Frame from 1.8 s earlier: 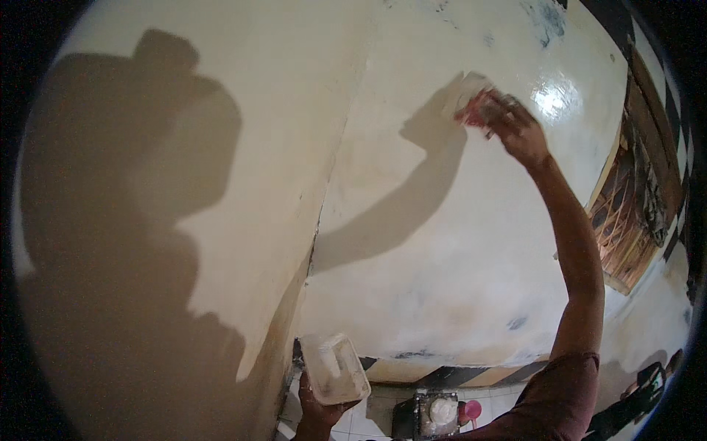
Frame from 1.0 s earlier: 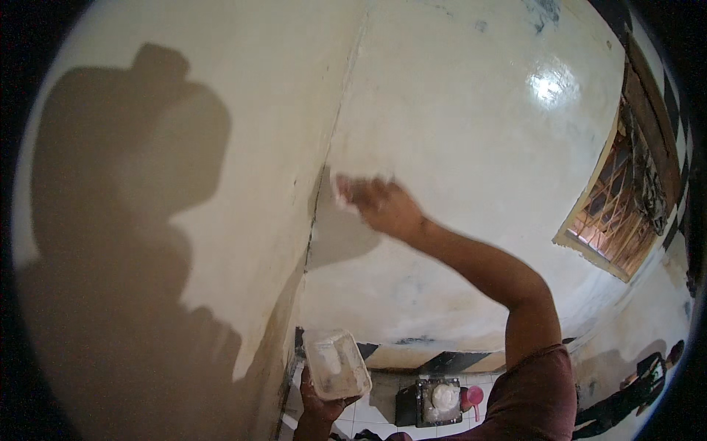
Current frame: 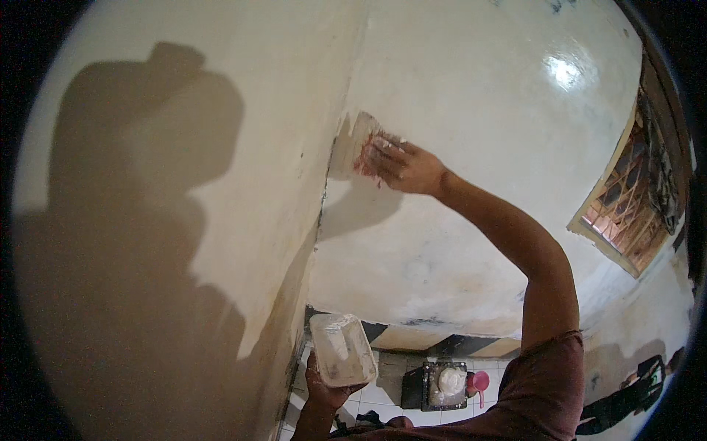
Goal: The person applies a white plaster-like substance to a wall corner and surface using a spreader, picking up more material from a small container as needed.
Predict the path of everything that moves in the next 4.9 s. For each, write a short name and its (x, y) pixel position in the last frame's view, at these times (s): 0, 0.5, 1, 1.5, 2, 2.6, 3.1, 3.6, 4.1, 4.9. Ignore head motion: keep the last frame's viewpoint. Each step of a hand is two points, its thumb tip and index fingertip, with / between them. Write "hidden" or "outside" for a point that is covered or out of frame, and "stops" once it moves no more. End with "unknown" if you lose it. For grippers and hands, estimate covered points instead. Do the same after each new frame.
red plastic plaster spreader: (370, 149) (442, 158) (387, 60) (353, 188) (355, 163) (378, 68) (347, 243) (350, 172) (451, 114) (355, 220)
left hand: (315, 351)/(342, 338) (313, 350)/(341, 335) (319, 354)/(342, 342) (314, 354)/(340, 341) (354, 361)/(353, 338) (324, 353)/(353, 340) (312, 356)/(340, 344) (306, 358)/(331, 343) (342, 359)/(350, 336) (310, 351)/(338, 340)
right hand: (385, 176)/(369, 157) (451, 175)/(438, 155) (387, 79)/(379, 60) (367, 214)/(347, 202) (370, 192)/(353, 181) (399, 80)/(399, 73) (342, 253)/(337, 236) (366, 198)/(345, 186) (467, 128)/(459, 111) (354, 236)/(348, 220)

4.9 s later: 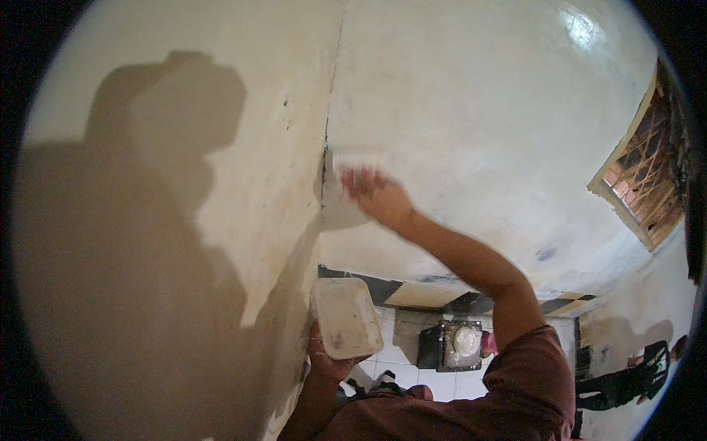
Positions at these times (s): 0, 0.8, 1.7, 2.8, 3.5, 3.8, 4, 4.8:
red plastic plaster spreader: (358, 173) (405, 301) (453, 293) (462, 280) (441, 276) (442, 276) (441, 276) (445, 263)
small rectangular plastic container: (347, 318) (369, 307) (434, 288) (449, 277) (430, 279) (426, 281) (425, 282) (412, 301)
left hand: (315, 320)/(345, 305) (335, 308)/(364, 301) (411, 278)/(429, 274) (438, 271)/(448, 268) (413, 269)/(426, 267) (408, 271)/(423, 269) (408, 272)/(423, 270) (395, 287)/(410, 281)
right hand: (358, 191)/(350, 173) (410, 306)/(409, 296) (464, 295)/(460, 303) (470, 279)/(462, 279) (457, 276)/(450, 270) (456, 275)/(452, 273) (457, 275)/(453, 273) (460, 269)/(455, 266)

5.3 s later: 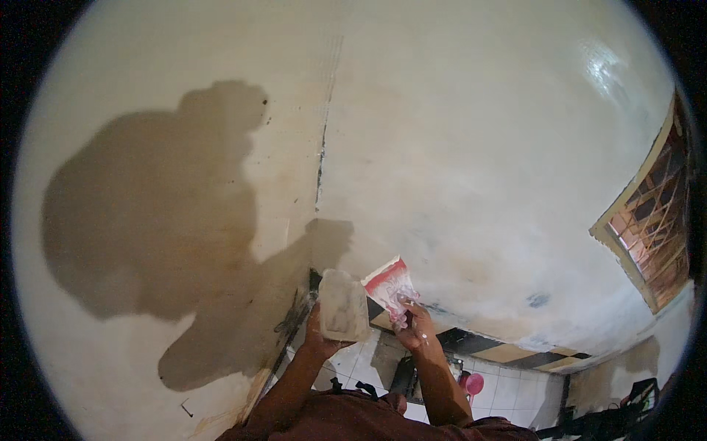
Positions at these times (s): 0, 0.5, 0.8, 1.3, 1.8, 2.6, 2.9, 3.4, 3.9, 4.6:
red plastic plaster spreader: (390, 287) (351, 234) (343, 201) (354, 243) (362, 255) (374, 239) (347, 239) (348, 198) (376, 254) (338, 268)
small rectangular plastic container: (344, 305) (317, 342) (312, 360) (310, 374) (306, 371) (309, 368) (304, 363) (308, 361) (307, 360) (299, 369)
left hand: (318, 298)/(347, 292) (289, 339)/(318, 326) (278, 360)/(306, 347) (277, 371)/(301, 357) (278, 368)/(300, 356) (279, 367)/(302, 353) (276, 363)/(300, 349) (285, 360)/(307, 349) (278, 358)/(300, 346) (273, 366)/(292, 356)
right hand: (404, 305)/(397, 298) (354, 242)/(351, 237) (341, 214)/(339, 211) (353, 239)/(351, 237) (364, 255)/(363, 249) (373, 237)/(372, 237) (347, 247)/(346, 252) (343, 212)/(344, 218) (375, 277)/(382, 259) (332, 289)/(326, 274)

